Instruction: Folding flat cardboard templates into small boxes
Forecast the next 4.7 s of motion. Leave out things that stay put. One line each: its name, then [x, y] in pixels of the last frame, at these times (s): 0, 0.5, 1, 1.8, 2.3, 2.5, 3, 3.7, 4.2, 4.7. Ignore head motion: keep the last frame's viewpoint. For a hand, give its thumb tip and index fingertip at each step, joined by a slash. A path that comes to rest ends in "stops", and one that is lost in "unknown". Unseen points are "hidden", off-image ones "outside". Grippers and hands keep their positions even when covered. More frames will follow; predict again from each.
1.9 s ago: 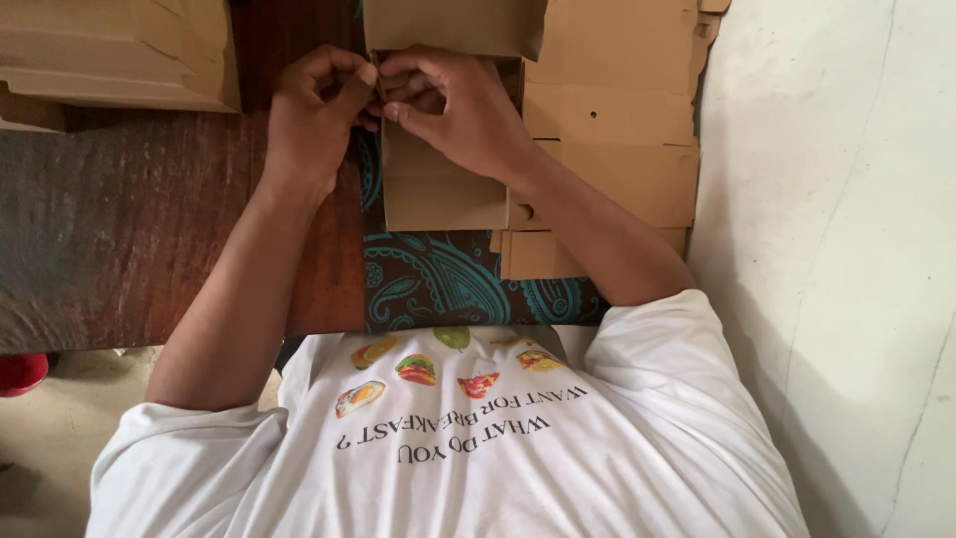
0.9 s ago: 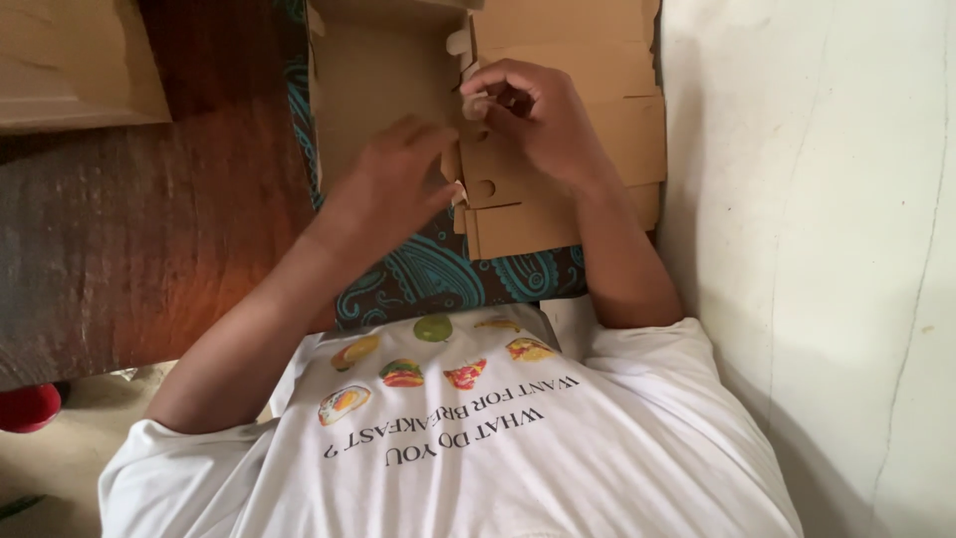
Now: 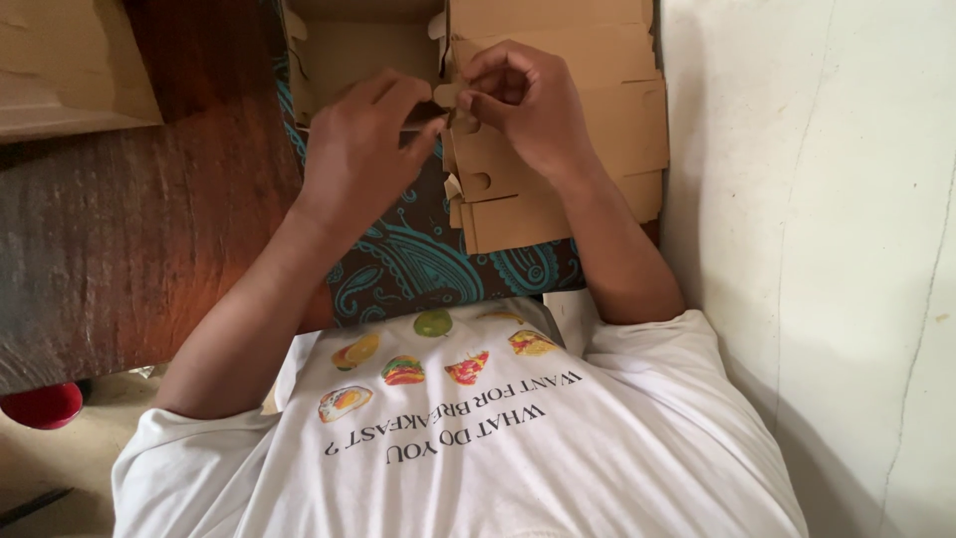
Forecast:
folded brown cardboard box: [366, 45] [366, 44] [366, 43] [366, 45] [365, 48] [367, 53] [362, 45] [366, 39] [368, 42] [363, 15]
left hand: [437, 125]/[424, 104] [440, 120]/[435, 92] [440, 123]/[446, 88] [441, 116]/[443, 95] [445, 119]/[444, 100] [445, 121]/[444, 102] [448, 119]/[446, 102] [444, 116]/[449, 99] [406, 119]/[412, 114] [305, 56]/[283, 63]
right hand: [455, 100]/[464, 84] [463, 91]/[467, 85] [456, 90]/[464, 88] [509, 107]/[479, 92] [477, 85]/[471, 89] [480, 89]/[469, 84] [458, 99]/[459, 96] [458, 91]/[464, 79] [461, 92]/[453, 72] [298, 143]/[339, 113]

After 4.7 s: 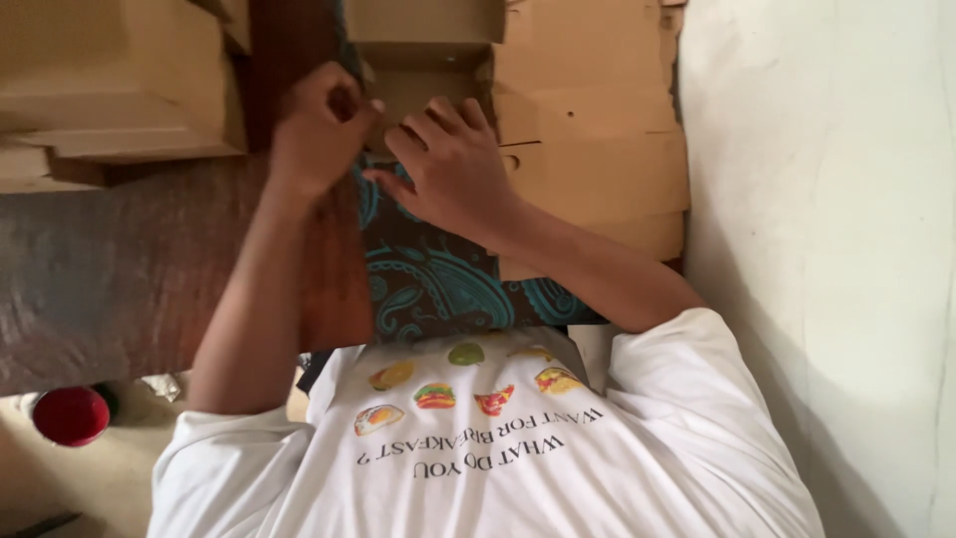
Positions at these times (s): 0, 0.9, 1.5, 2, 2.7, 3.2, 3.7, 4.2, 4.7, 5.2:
folded brown cardboard box: [427, 67] [418, 58] [417, 58] [437, 44] [430, 37] [431, 38] [430, 41] [407, 39] [422, 40] [424, 69]
left hand: [374, 99]/[356, 104] [344, 94]/[341, 95] [335, 88]/[336, 90] [368, 104]/[357, 95] [369, 117]/[358, 105] [375, 124]/[372, 126] [384, 127]/[364, 150] [373, 101]/[333, 120] [342, 18]/outside [383, 130]/[363, 51]
right hand: [366, 166]/[403, 143] [374, 179]/[364, 190] [365, 192]/[363, 184] [382, 133]/[361, 115] [388, 136]/[354, 107] [383, 140]/[364, 118] [384, 146]/[384, 162] outside [502, 17]/outside [489, 94]/[488, 41]

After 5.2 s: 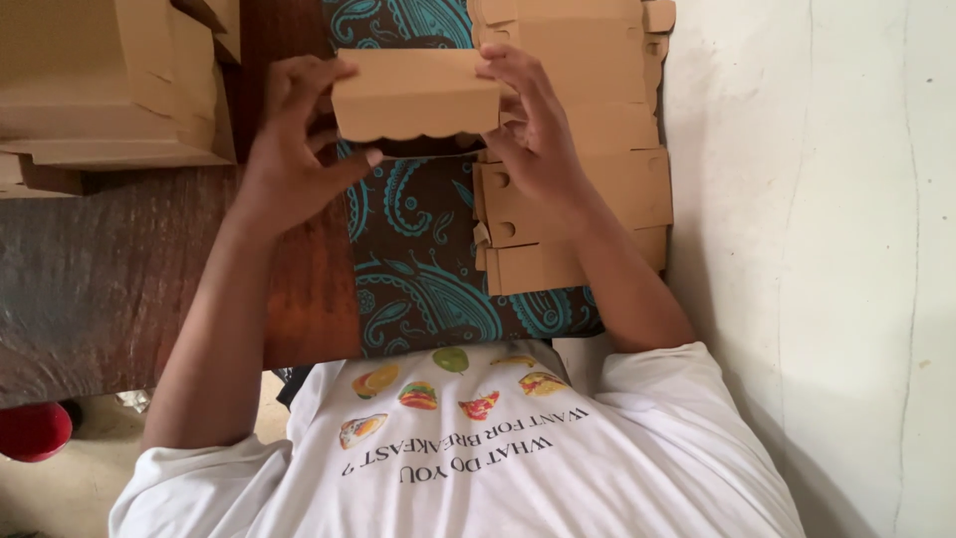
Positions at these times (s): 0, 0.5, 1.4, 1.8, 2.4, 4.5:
left hand: [374, 153]/[356, 77] [364, 155]/[366, 102] [375, 155]/[369, 97] [379, 141]/[360, 95] [377, 153]/[372, 106] [352, 160]/[376, 165]
right hand: [480, 120]/[480, 71] [496, 152]/[474, 103] [484, 160]/[479, 107] [478, 143]/[511, 75] [478, 165]/[490, 97] [177, 89]/[119, 54]

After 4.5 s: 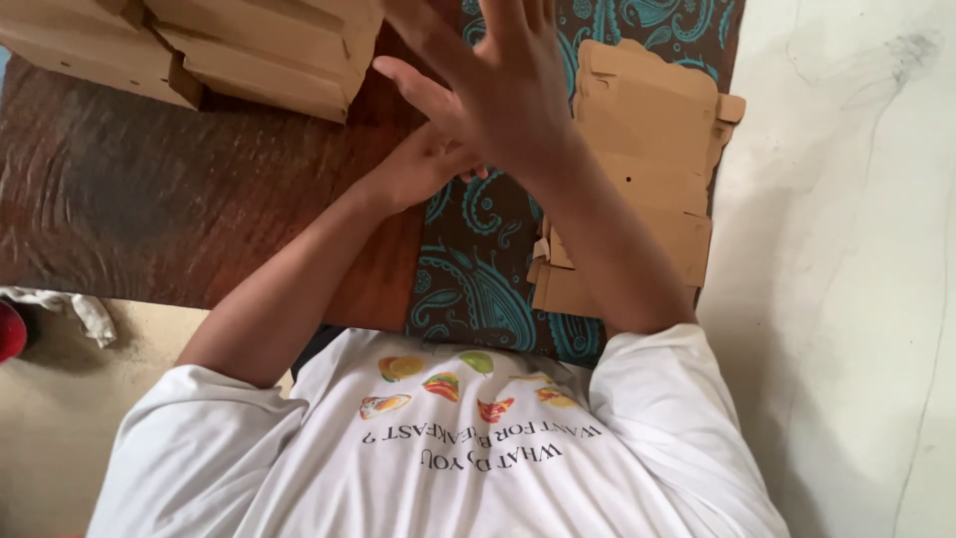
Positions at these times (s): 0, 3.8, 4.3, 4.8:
flat die-cut cardboard template: [642, 172] [639, 182] [827, 247] [629, 188]
left hand: [492, 144]/[497, 156] [490, 153]/[498, 152] [489, 154]/[496, 152] [485, 102]/[510, 120]
right hand: [378, 39]/outside [702, 111]/[716, 84] [939, 194]/outside unknown

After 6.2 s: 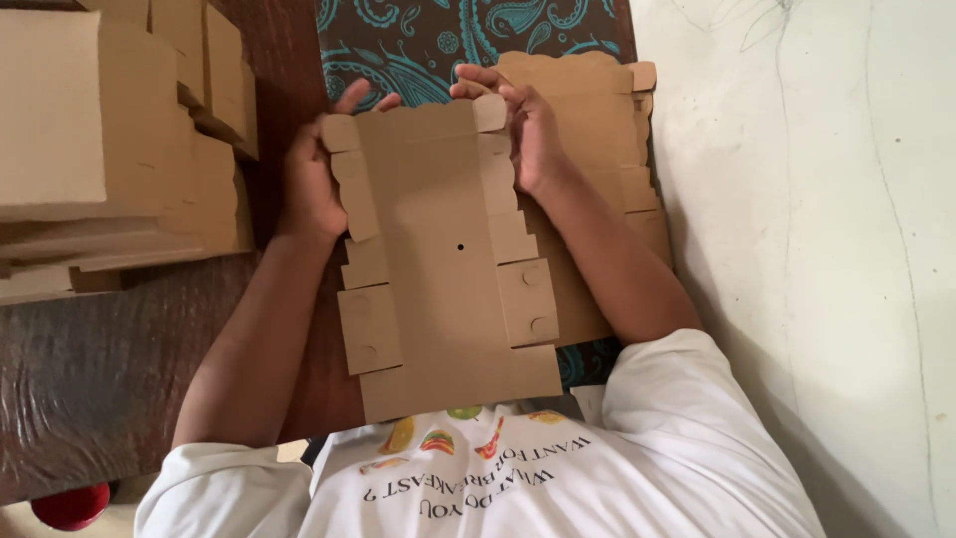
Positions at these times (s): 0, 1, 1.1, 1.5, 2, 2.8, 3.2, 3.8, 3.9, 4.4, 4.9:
flat die-cut cardboard template: [441, 251] [450, 258] [451, 257] [447, 264] [449, 264] [451, 249] [455, 250] [440, 240] [441, 240] [447, 210] [445, 186]
left hand: [326, 117]/[366, 84] [375, 138]/[373, 114] [375, 137]/[373, 115] [375, 135]/[379, 114] [384, 134]/[387, 126] [356, 124]/[375, 122] [399, 160]/[413, 154] [371, 134]/[390, 132] [374, 137]/[394, 136] [382, 161]/[410, 175] [389, 166]/[416, 176]
right hand: [501, 93]/[463, 73] [475, 128]/[463, 127] [473, 123]/[476, 135] [464, 119]/[498, 131] [469, 113]/[515, 126] [481, 94]/[513, 119] [486, 92]/[522, 116] [480, 125]/[498, 147] [477, 133]/[505, 148] [488, 96]/[509, 127] [495, 80]/[515, 115]

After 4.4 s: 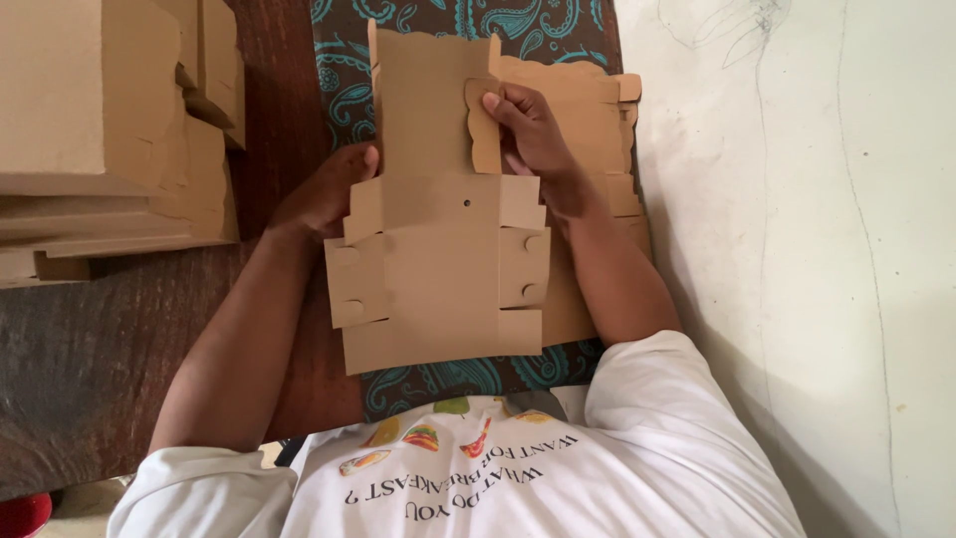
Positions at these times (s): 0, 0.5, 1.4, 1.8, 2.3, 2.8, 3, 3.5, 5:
flat die-cut cardboard template: [442, 206] [439, 183] [442, 191] [419, 180] [420, 180] [419, 178] [420, 179] [426, 168] [454, 131]
left hand: [379, 154]/[405, 170] [385, 160]/[410, 171] [401, 161]/[419, 144] [374, 135]/[410, 137] [375, 137]/[412, 134] [372, 136]/[410, 141] [367, 137]/[406, 123] [371, 146]/[404, 141] [394, 175]/[437, 144]
right hand: [487, 95]/[505, 127] [494, 80]/[512, 115] [506, 90]/[500, 78] [500, 81]/[508, 48] [497, 105]/[513, 74] [573, 88]/[576, 76] [519, 124]/[540, 99] [466, 145]/[464, 148] [493, 121]/[505, 119]

